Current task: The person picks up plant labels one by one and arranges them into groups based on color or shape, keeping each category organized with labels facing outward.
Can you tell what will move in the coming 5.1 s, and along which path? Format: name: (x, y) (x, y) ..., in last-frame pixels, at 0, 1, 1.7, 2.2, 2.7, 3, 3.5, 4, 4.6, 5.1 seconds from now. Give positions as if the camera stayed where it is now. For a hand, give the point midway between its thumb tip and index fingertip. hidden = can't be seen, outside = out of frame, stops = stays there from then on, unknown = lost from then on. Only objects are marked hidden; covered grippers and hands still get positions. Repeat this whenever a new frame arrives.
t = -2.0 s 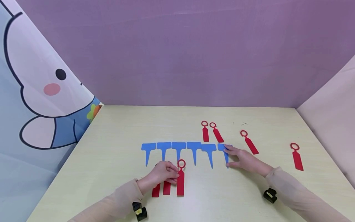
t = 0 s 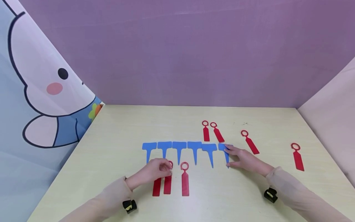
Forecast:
left hand: (170, 172) (157, 175) (158, 180) stops
right hand: (225, 158) (225, 158) (225, 159) (225, 157) (225, 147) (224, 141) (219, 134) (217, 130) stops

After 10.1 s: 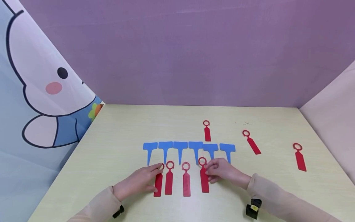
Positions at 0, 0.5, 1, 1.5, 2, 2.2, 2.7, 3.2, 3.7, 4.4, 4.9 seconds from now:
right hand: (204, 172) (204, 174) (204, 175) (205, 175) (205, 169) (207, 165) (207, 152) (206, 142) (205, 135) (207, 125) (207, 124)

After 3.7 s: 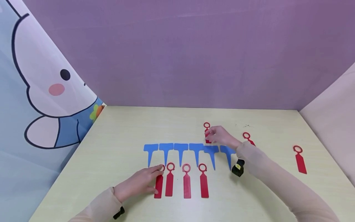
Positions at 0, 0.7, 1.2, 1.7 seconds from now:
right hand: (205, 136) (207, 127) (207, 125) unknown

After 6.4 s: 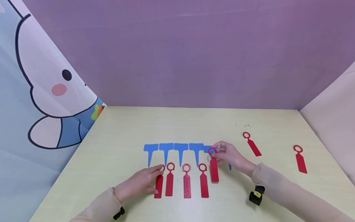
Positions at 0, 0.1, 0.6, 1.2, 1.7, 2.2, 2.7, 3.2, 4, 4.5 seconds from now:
red ring-top plant label: (214, 168) (215, 169) (218, 175) (221, 179) (221, 181) stops
right hand: (212, 152) (213, 153) (215, 158) (218, 161) (218, 165) (218, 167) (219, 168) (219, 169) (224, 162) (232, 152)

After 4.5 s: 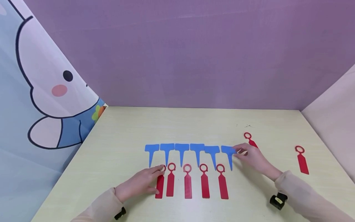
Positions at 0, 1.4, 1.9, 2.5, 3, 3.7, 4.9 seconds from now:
right hand: (233, 152) (252, 144) stops

